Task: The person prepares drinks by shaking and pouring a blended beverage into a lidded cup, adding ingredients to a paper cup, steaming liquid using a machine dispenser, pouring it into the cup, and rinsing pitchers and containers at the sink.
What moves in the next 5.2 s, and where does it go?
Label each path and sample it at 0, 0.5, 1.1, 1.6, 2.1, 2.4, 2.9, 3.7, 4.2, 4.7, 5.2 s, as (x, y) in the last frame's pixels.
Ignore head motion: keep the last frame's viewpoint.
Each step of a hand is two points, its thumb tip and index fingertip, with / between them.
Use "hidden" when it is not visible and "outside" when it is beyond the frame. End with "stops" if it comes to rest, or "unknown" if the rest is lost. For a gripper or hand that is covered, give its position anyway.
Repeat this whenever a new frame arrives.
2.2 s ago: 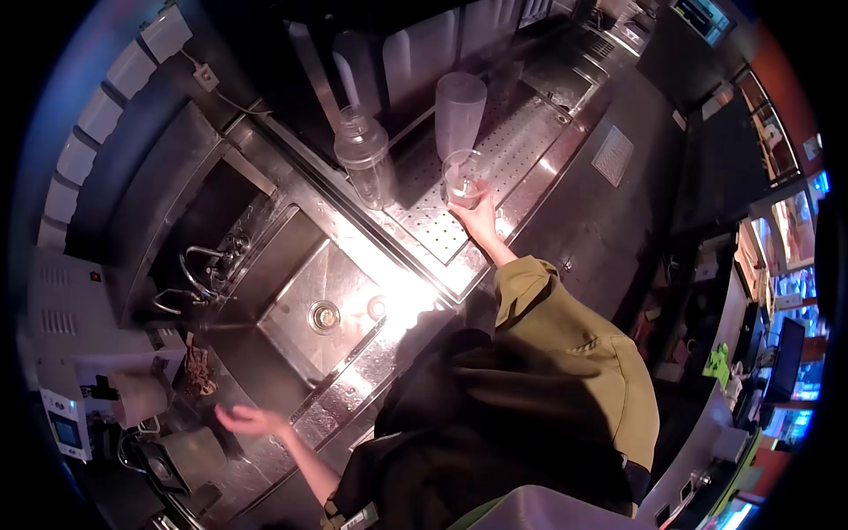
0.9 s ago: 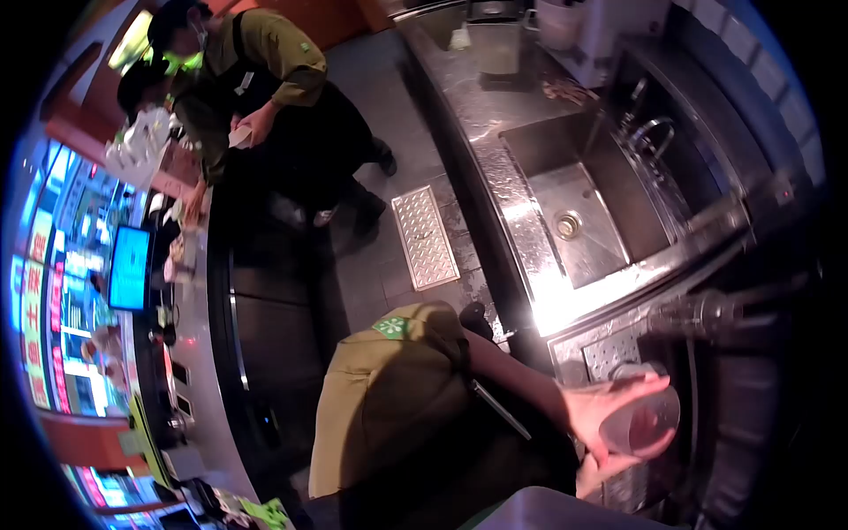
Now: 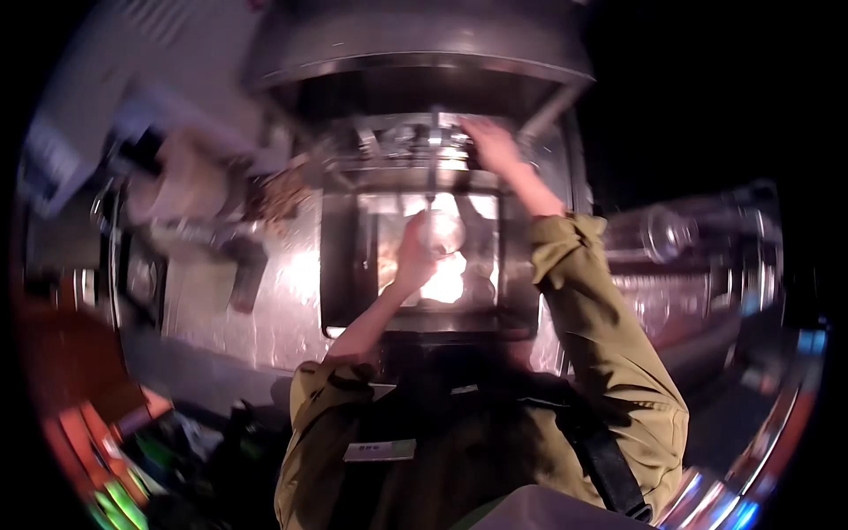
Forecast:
tall translucent shaker body: (441, 232) (431, 271) (439, 267) (442, 259) (381, 265) (422, 253) (426, 269) (398, 290) (373, 275) (366, 294) (338, 310)
clear domed shaker lid: (482, 293) (482, 293) (482, 293) (482, 293) (482, 293) (482, 293) (482, 293) (482, 293) (457, 240) (490, 199) (456, 230)
small clear shaker cap: hidden hidden (718, 325) (676, 370) (427, 264) (447, 245) (495, 251) (591, 262) (591, 262) hidden hidden
left hand: (453, 257)/(424, 215) (450, 266)/(416, 239) (452, 258)/(420, 247) (460, 259)/(437, 263) (397, 287)/(375, 286) (426, 278)/(409, 267) (412, 257)/(400, 257) (408, 257)/(420, 255) (388, 251)/(388, 240) (388, 270)/(383, 257) (333, 276)/(348, 271)
right hand: (477, 145)/(465, 121) (614, 345)/(643, 332) (687, 310)/(703, 312) (664, 365)/(673, 358) (430, 252)/(416, 255) (453, 235)/(464, 239) (444, 174)/(468, 161) (554, 286)/(573, 284) (460, 246)/(464, 227) (484, 191)/(467, 156) (470, 208)/(467, 201)

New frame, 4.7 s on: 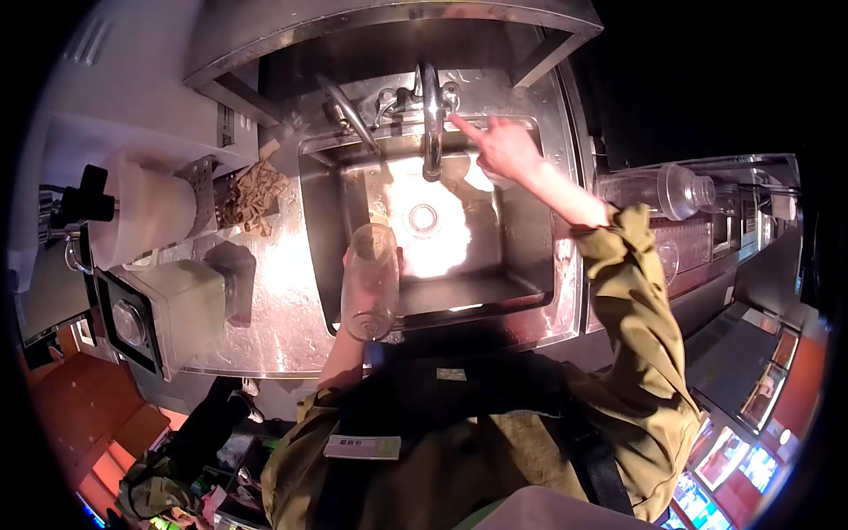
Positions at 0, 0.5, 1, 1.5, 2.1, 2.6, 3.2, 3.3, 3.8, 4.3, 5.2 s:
tall translucent shaker body: (370, 281) (342, 302) (359, 277) (390, 257) (579, 341) (683, 266) (722, 232) (722, 232) (721, 245) (720, 262) (763, 261)
clear domed shaker lid: (496, 162) (460, 199) (471, 172) (460, 252) (637, 380) (721, 294) hidden hidden hidden (750, 276) (764, 294)
left hand: (391, 254)/(384, 239) (331, 270)/(347, 260) (346, 258)/(364, 245) (367, 258)/(386, 245) (584, 338)/(591, 319) (638, 337)/(636, 336) (686, 292)/(685, 289) (696, 293)/(695, 290) (702, 275)/(703, 276) (677, 279)/(680, 269) (773, 279)/(773, 251)
right hand: (486, 152)/(464, 115) (474, 172)/(468, 165) (450, 148)/(483, 117) (479, 247)/(501, 191) (613, 384)/(636, 343) (691, 307)/(714, 290) (722, 283)/(730, 264) (727, 283)/(729, 271) (720, 282)/(717, 275) (741, 279)/(746, 245) (761, 288)/(764, 266)

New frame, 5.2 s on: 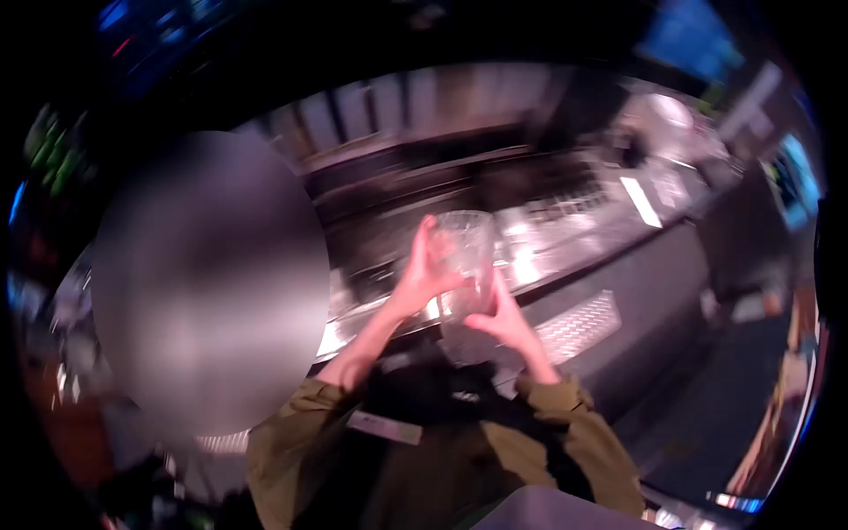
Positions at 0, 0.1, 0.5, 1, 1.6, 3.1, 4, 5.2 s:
tall translucent shaker body: (462, 258) (543, 251) (592, 151) (602, 113) (603, 115) (619, 120) hidden hidden
clear domed shaker lid: (470, 334) (555, 320) (690, 197) hidden hidden hidden hidden hidden
left hand: (455, 284)/(420, 223) (560, 262)/(531, 198) (619, 129)/(585, 94) (620, 108)/(609, 85) (616, 108)/(599, 76) (683, 211)/(683, 202) (738, 187)/(736, 186) (726, 131)/(727, 137)
right hand: (458, 324)/(477, 265) (539, 307)/(574, 254) (685, 196)/(694, 181) (688, 67)/(703, 64) (643, 175)/(643, 159) (697, 236)/(699, 231) (738, 192)/(737, 192) (727, 154)/(727, 153)

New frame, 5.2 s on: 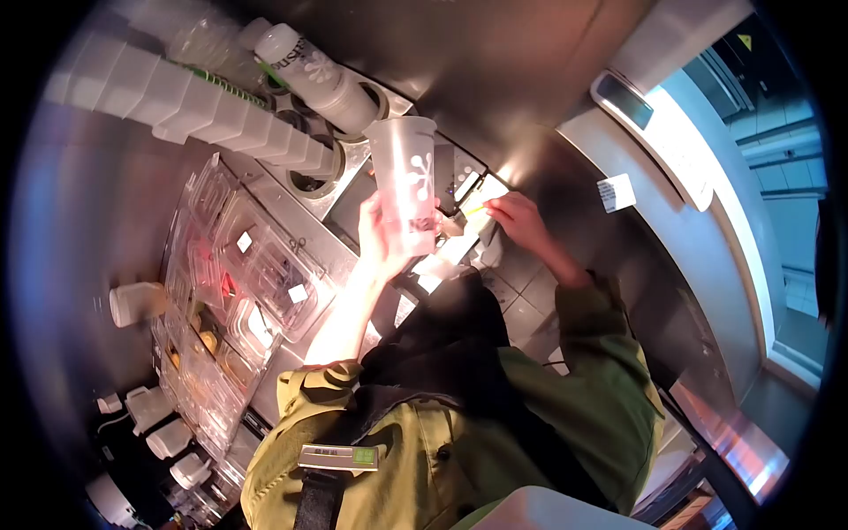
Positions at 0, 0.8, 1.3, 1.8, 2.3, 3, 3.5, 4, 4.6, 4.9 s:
frosted plastic cup with white logo: (405, 183) (406, 247) (406, 291) (325, 260) hidden hidden hidden hidden hidden hidden
green paper cup: hidden hidden hidden hidden hidden hidden (233, 27) (172, 241) (251, 372) (270, 416)
white and green order label: (480, 199) (450, 254) (435, 269) (379, 384) (355, 185) (350, 162) (354, 160) (182, 244) hidden hidden
white and green order label: hidden hidden hidden hidden hidden hidden hidden hidden (447, 228) (468, 213)
right hand: (490, 212)/(488, 206) (464, 230)/(463, 218) (440, 252)/(450, 240) (418, 374)/(418, 373) (355, 165)/(361, 160) (352, 146)/(356, 142) (359, 146)/(363, 141) (187, 246)/(181, 217) (327, 320)/(315, 298) (486, 208)/(488, 202)

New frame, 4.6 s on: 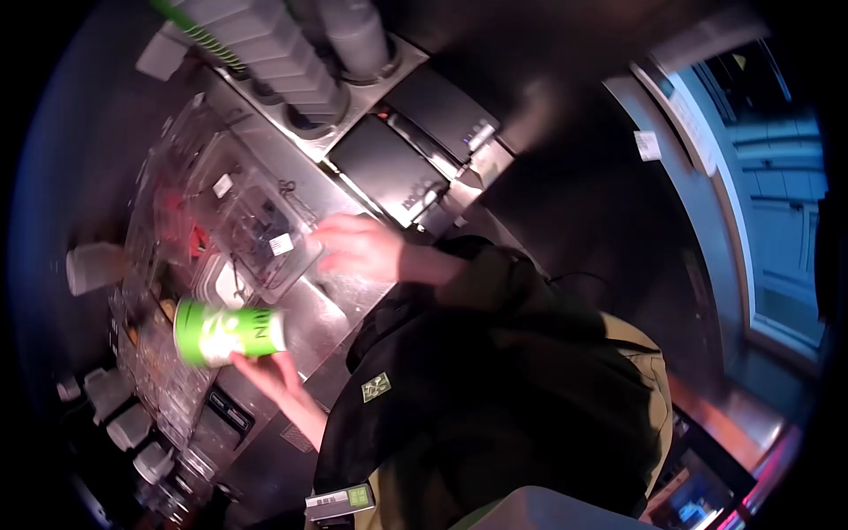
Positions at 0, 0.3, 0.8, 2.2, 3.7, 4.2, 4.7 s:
green paper cup: (229, 334) (244, 393) (238, 389) (238, 389) outside (176, 502) (164, 486)
white and green order label: hidden hidden hidden hidden outside (181, 504) (172, 491)
white and green order label: (488, 162) (491, 161) (479, 170) (171, 326) hidden hidden hidden
clear printed plastic cup: hidden hidden hidden (211, 221) (205, 470) stops
round white pitcher lid: hidden hidden hidden hidden (149, 496) (143, 481) (156, 445)
left hand: (236, 350)/(237, 324) (255, 371)/(243, 396) (223, 183)/(208, 179) (212, 330)/(204, 308) outside/(219, 524) (180, 512)/(173, 492) (171, 500)/(165, 481)
right hand: (337, 261)/(325, 233) (502, 162)/(504, 156) (492, 149)/(491, 145) (182, 271)/(178, 239) (204, 469)/(188, 462) (150, 482)/(144, 481) (166, 453)/(159, 447)

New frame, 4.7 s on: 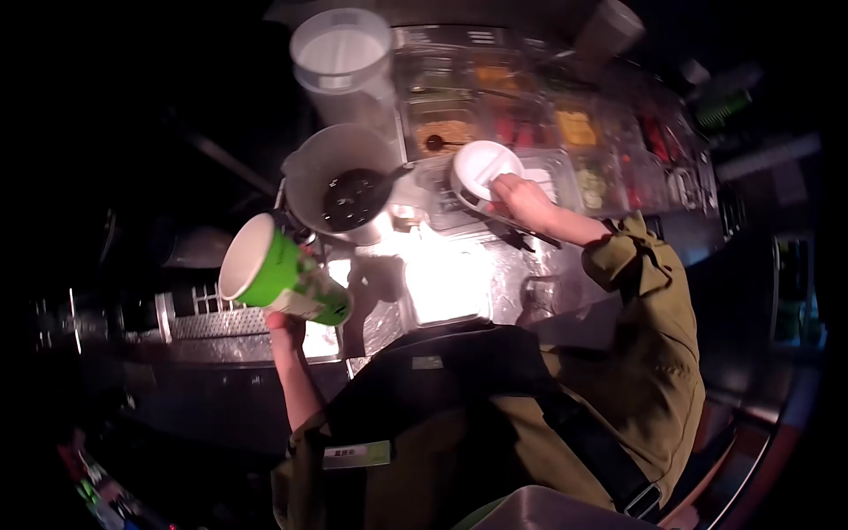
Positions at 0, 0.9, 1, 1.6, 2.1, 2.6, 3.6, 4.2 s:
green paper cup: (282, 272) (329, 265) (333, 257) (255, 257) (279, 231) (281, 270) (299, 323) (337, 300)
round white pitcher lid: (485, 172) (451, 184) stops
long metal ladle: (391, 179) (363, 187) (379, 173) (406, 147) (367, 229) (397, 138) (392, 157) (392, 157)
clear rectangular container lid: (448, 281) (448, 281) (448, 281) (448, 281) (448, 281) (448, 281) (507, 154) (447, 123)
left hand: (267, 333)/(279, 267) (365, 302)/(347, 269) (364, 299)/(339, 265) (277, 296)/(228, 244) (313, 272)/(241, 220) (323, 294)/(266, 274) (326, 330)/(300, 325) (366, 316)/(336, 302)
right hand: (490, 204)/(493, 181) (356, 181)/(356, 189) (371, 151)/(367, 166) (492, 102)/(466, 107) (502, 327)/(480, 328) (453, 109)/(436, 108) (511, 148)/(504, 137) (456, 187)/(448, 178)

